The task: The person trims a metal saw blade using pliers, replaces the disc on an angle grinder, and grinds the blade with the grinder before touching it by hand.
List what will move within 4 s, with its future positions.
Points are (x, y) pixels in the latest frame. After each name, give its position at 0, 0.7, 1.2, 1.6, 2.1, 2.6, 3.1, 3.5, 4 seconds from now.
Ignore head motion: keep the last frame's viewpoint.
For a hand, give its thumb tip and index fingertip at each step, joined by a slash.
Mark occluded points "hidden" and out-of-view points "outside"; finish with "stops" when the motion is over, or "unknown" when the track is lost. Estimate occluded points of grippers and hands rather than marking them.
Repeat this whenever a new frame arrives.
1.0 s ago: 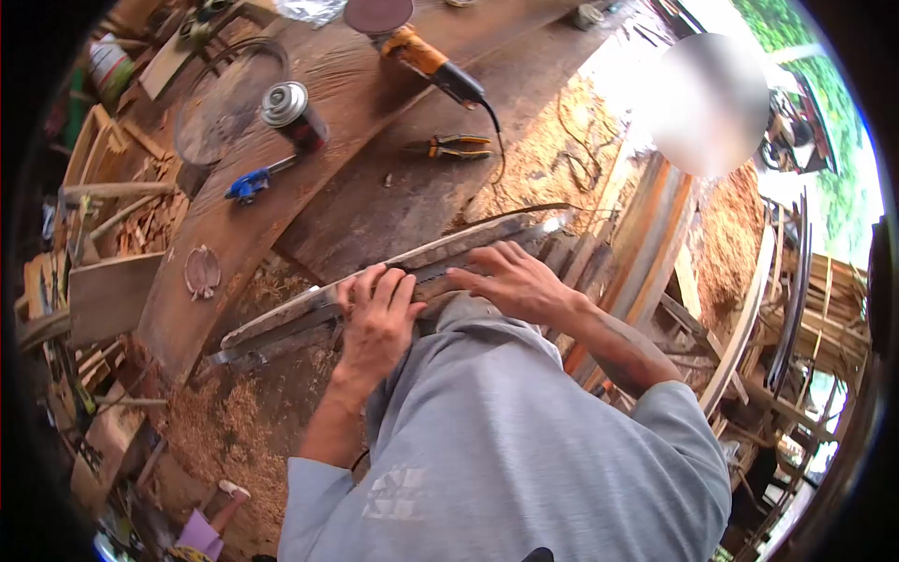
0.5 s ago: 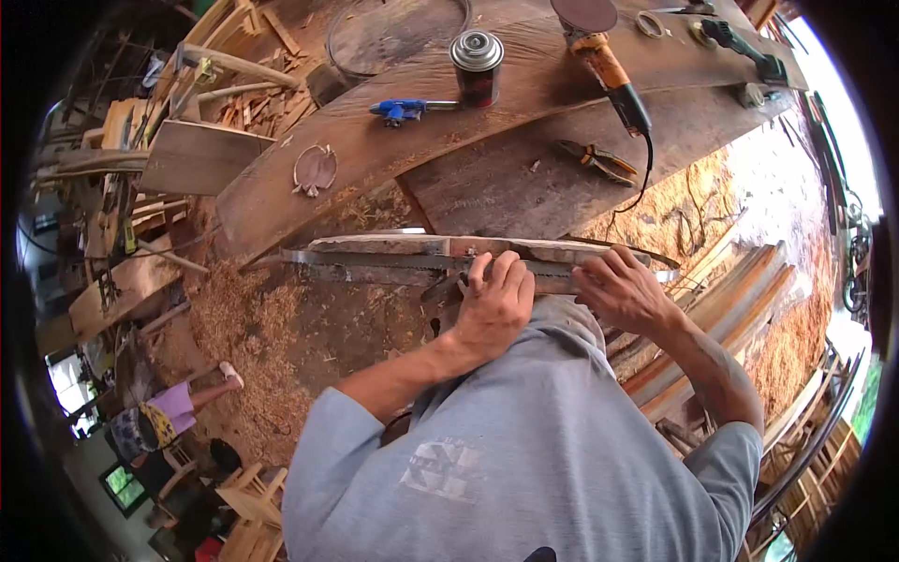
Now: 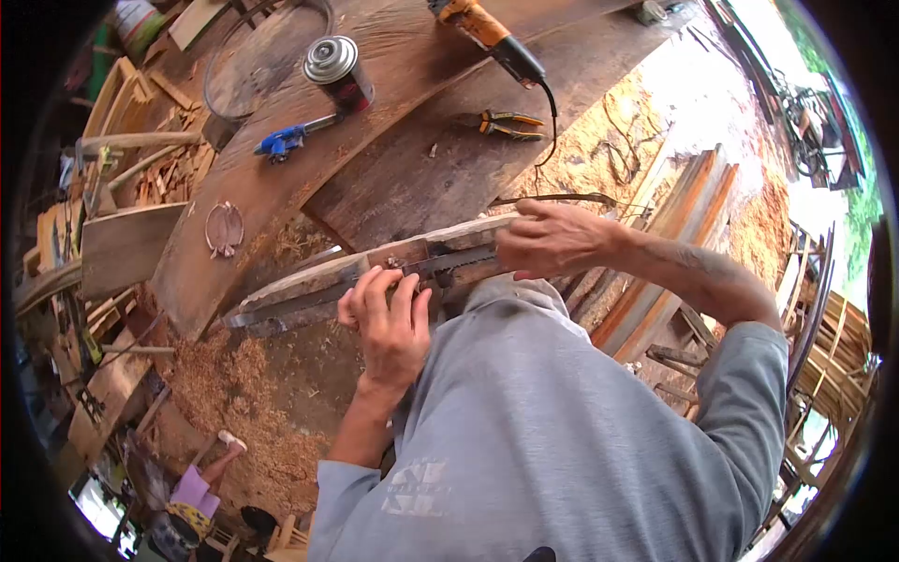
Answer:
long toothed metal saw blade: (409, 273) (499, 248) (499, 247) (470, 255) (413, 271) (397, 279) stops
left hand: (426, 296)/(416, 279) (497, 286)/(515, 247) (497, 282)/(517, 245) (488, 292)/(486, 234) (439, 323)/(412, 281) (380, 342)/(352, 314) (331, 353)/(298, 338) (275, 328)/(254, 320) (317, 401)/(288, 390)
right hand: (525, 273)/(503, 252) (539, 271)/(539, 241) (538, 271)/(531, 248) (539, 278)/(546, 225) (497, 275)/(505, 246) (499, 276)/(500, 254) (528, 318)/(531, 315) (515, 396)/(514, 396) (550, 386)/(500, 411)

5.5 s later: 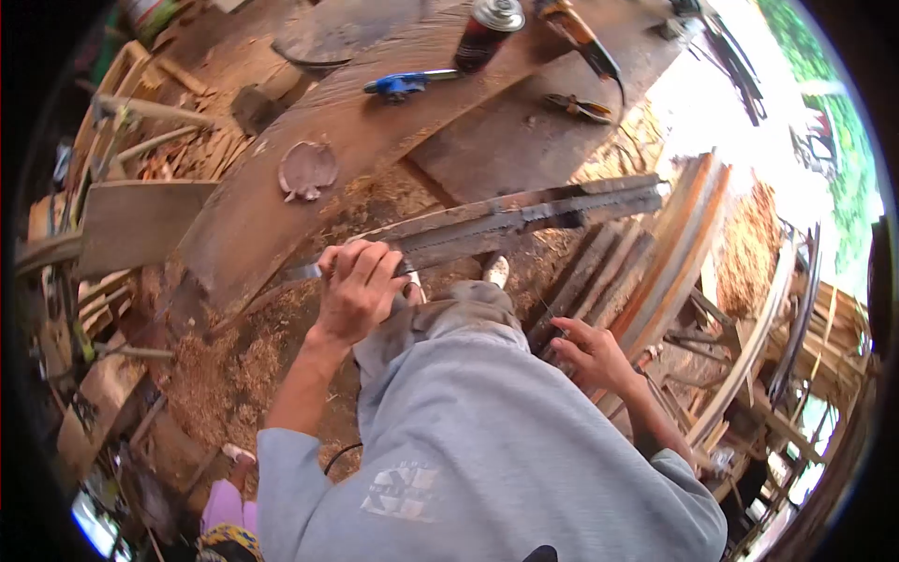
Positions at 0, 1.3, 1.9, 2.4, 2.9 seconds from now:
left hand: (401, 281)/(396, 257) (401, 275)/(399, 257) (345, 269)/(332, 233) (345, 271)/(331, 240) (351, 267)/(339, 232)
right hand: (555, 347)/(555, 324) (558, 390)/(564, 367) (529, 230)/(528, 192) (504, 216)/(516, 177) (391, 278)/(394, 257)

